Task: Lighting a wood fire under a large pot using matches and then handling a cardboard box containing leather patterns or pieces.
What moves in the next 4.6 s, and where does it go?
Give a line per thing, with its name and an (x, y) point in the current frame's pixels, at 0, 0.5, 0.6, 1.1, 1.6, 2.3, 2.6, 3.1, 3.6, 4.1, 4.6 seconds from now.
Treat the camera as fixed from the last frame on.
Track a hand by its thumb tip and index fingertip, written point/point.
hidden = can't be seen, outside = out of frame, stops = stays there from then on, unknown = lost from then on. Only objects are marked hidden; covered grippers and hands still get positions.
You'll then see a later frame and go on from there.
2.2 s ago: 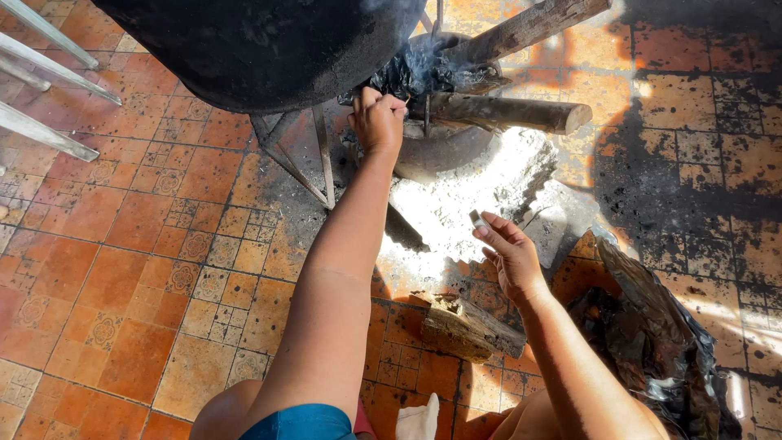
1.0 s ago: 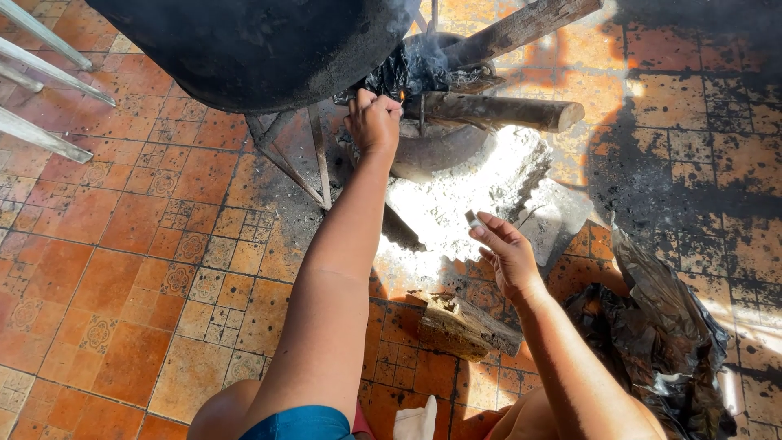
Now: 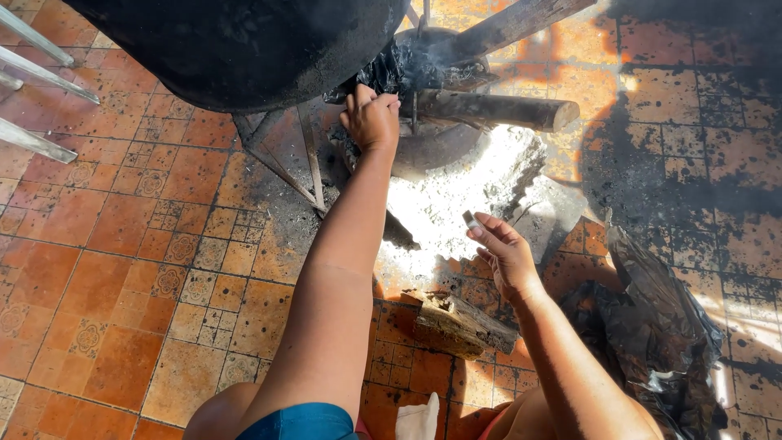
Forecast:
small matchbox: (470, 221) (473, 234) (467, 237) (438, 241) (430, 245) (590, 219) hidden hidden hidden hidden hidden
black plastic bag: (648, 332) (648, 332) (648, 332) (648, 332) (648, 332) (648, 332) (624, 355) (450, 270) (230, 224) (229, 211) (251, 220)
short wide wood block: (448, 330) (448, 330) (448, 330) (448, 330) (448, 330) (448, 330) (448, 330) (448, 330) (448, 330) (448, 330) (501, 214)
narrow split piece of firewood: (481, 318) (481, 318) (481, 318) (481, 318) (481, 318) (481, 318) (481, 318) (481, 318) (481, 318) (448, 298) (461, 308)
left hand: (397, 106)/(394, 104) (301, 202)/(294, 194) (331, 216)/(320, 208) (356, 228)/(354, 229) (353, 228)/(353, 229) (358, 239)/(359, 245) (361, 249)/(360, 256) (404, 282)/(415, 252) (176, 250)/(162, 235) (191, 234)/(182, 228) (219, 241)/(208, 239)
right hand: (472, 230)/(477, 216) (478, 219)/(475, 212) (473, 223)/(465, 214) (429, 236)/(437, 231) (416, 244)/(432, 236) (594, 233)/(606, 227) (625, 350)/(643, 361) (382, 271)/(377, 260) (468, 328)/(474, 314) (460, 333)/(477, 331) (523, 238)/(524, 248)

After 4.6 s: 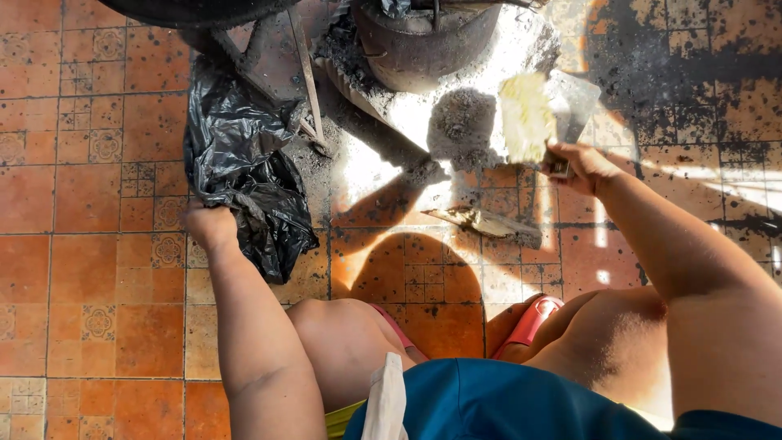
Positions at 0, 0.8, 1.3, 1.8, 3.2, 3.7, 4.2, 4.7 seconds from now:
black plastic bag: (248, 171) (293, 180) stops
short wide wood block: (528, 119) (417, 276) stops
narrow split piece of firewood: (489, 224) (459, 215) (487, 214) (512, 90) (486, 108) (495, 94) (484, 88) (502, 96)
left hand: (221, 200)/(206, 199) (292, 181)/(284, 184) (296, 186)/(284, 191) (300, 181)/(291, 188) stops
right hand: (548, 141)/(546, 152) (476, 243)/(489, 221) (519, 246)/(526, 233) (520, 136)/(539, 119) (490, 141)/(501, 116) (476, 119)/(493, 118) (469, 118)/(487, 111) (503, 140)/(529, 120)

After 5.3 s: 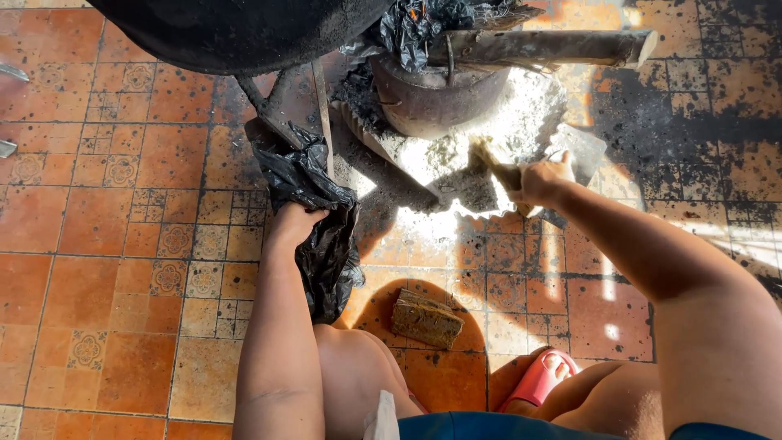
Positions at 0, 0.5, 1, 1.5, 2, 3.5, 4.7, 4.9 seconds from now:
black plastic bag: (314, 214) (314, 212) (318, 212) (315, 218) (312, 220) (310, 213) (349, 211) (343, 211)
short wide wood block: (425, 319) (425, 319) (425, 319) (425, 319) (425, 319) (425, 319) (445, 301) (454, 247)
narrow split piece of firewood: (499, 166) (502, 139) (533, 140) (518, 149) stops
left hand: (326, 208)/(316, 217) (324, 211)/(313, 216) (324, 211)/(316, 215) (327, 211)/(315, 213) (323, 214)/(314, 216) (328, 211)/(316, 215) (369, 232)/(349, 220) (386, 205)/(374, 214)
right hand: (507, 198)/(523, 185) (493, 164)/(514, 157) (511, 172)/(543, 164) (461, 167)/(466, 157) (475, 160)/(473, 161) (466, 234)/(467, 212) (462, 302)/(473, 303) (481, 259)/(489, 256)

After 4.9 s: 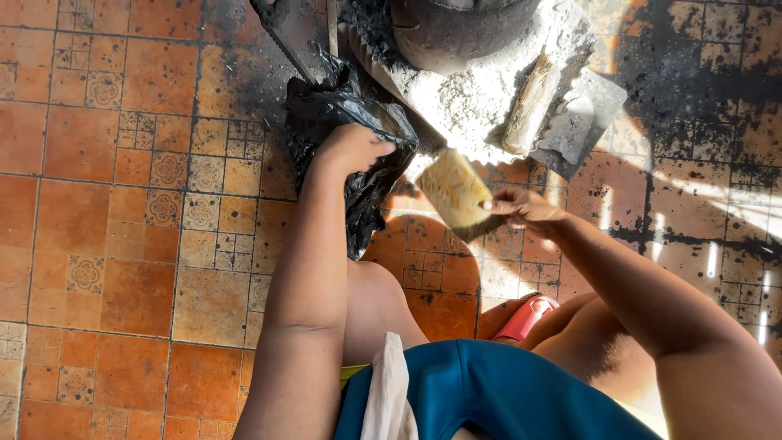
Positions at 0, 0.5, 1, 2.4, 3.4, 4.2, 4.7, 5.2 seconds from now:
small matchbox: hidden hidden (504, 167) hidden hidden hidden (526, 192) (493, 176)
black plastic bag: (348, 147) (360, 158) (360, 158) (360, 158) (360, 158) (360, 158) (360, 158) (380, 155)
short wide wood block: (457, 193) (477, 146) (484, 119) (542, 107) (590, 123) (578, 134) stops
left hand: (393, 144)/(379, 154) (441, 127)/(441, 129) (463, 146)/(467, 97) (405, 140)/(407, 131) (389, 133)/(393, 124) (411, 175)/(413, 170) (413, 157)/(413, 149) (352, 146)/(350, 126)
right hand: (483, 207)/(490, 205) (499, 160)/(514, 135) (501, 132)/(498, 144) (543, 121)/(552, 129) (592, 140)/(596, 156) (518, 167)/(530, 185) (526, 149)/(522, 148) (485, 176)/(508, 149)

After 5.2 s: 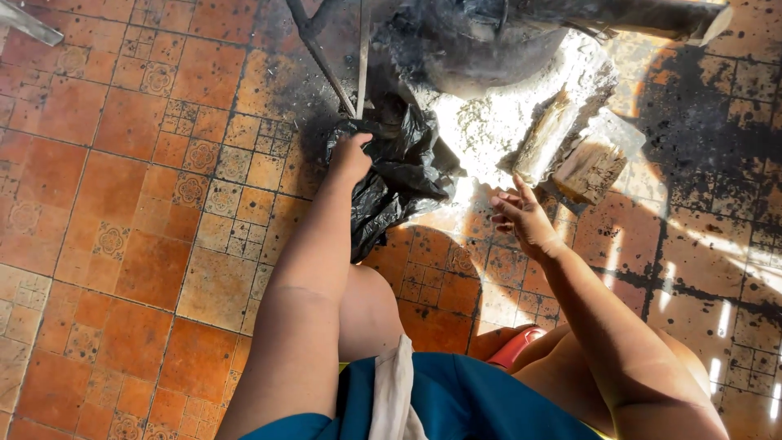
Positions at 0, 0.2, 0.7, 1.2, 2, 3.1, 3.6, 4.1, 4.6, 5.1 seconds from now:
small matchbox: (499, 199) (496, 202) (515, 186) (466, 205) hidden outside outside hidden hidden hidden
black plastic bag: (391, 165) (394, 168) (403, 173) (355, 146) hidden outside outside outside hidden hidden
left hand: (369, 156)/(370, 137) (387, 188)/(395, 152) (403, 158)/(399, 144) (438, 184)/(457, 181) unknown
right hand: (489, 198)/(517, 175) (496, 190)/(499, 189) (523, 202)/(538, 176) (479, 215)/(494, 180) (252, 252)/(245, 215) outside/(123, 8) unknown

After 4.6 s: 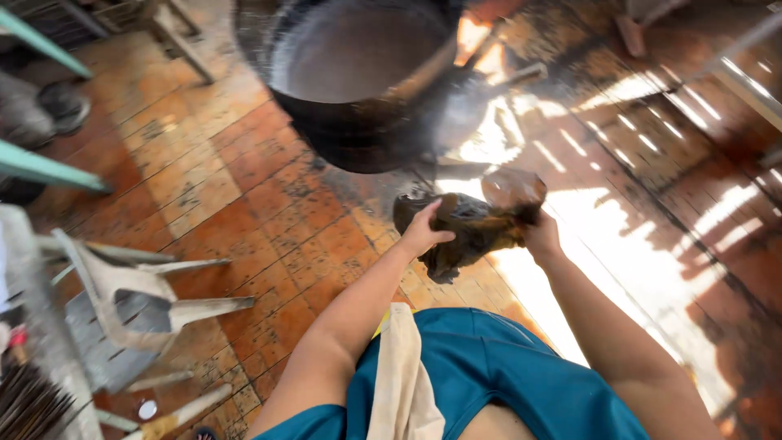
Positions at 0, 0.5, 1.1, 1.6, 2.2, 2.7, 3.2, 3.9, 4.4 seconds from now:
black plastic bag: (474, 226) (576, 222) (648, 157) (724, 69) (709, 3) outside outside outside outside
left hand: (457, 234)/(440, 200) (560, 187)/(555, 189) (629, 100)/(636, 98) (705, 29)/(707, 32) outside/(661, 3) outside outside (636, 1)/(631, 1) (620, 4)/(620, 9)
right hand: (513, 219)/(518, 216) (594, 212)/(605, 207) (733, 149)/(733, 135) outside outside outside outside (639, 8)/(634, 10) outside

